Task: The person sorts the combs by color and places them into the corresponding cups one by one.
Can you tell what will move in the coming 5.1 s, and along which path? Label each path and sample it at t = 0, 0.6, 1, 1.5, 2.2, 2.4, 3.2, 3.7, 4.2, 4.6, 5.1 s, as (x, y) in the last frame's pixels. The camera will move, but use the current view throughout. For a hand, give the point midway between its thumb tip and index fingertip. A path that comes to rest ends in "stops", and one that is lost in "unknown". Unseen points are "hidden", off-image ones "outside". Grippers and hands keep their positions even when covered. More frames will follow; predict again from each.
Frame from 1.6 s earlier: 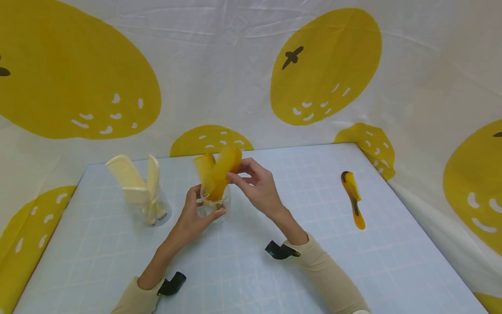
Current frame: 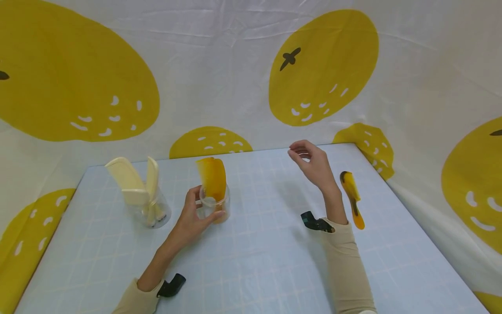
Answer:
amber comb with black streaks: (352, 195) (352, 195) (352, 195) (352, 195) (351, 194) (349, 195) (340, 184) (331, 173) (310, 160) (296, 158) (275, 159)
right hand: (291, 151) (324, 146) (340, 151) (352, 167) (352, 184) (351, 183) (339, 172) (329, 157) (315, 148) (302, 146) (284, 148)

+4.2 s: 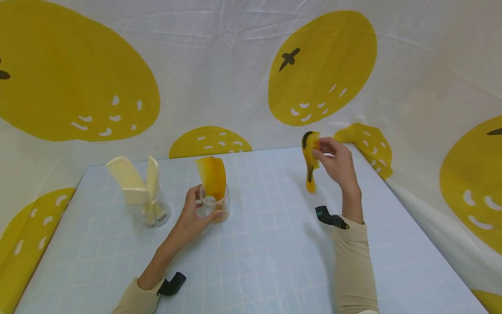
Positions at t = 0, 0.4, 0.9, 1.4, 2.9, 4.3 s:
amber comb with black streaks: (310, 159) (296, 157) (275, 157) (262, 153) (215, 184) (215, 185)
right hand: (315, 147) (301, 146) (284, 148) (274, 143) (222, 180) (260, 190)

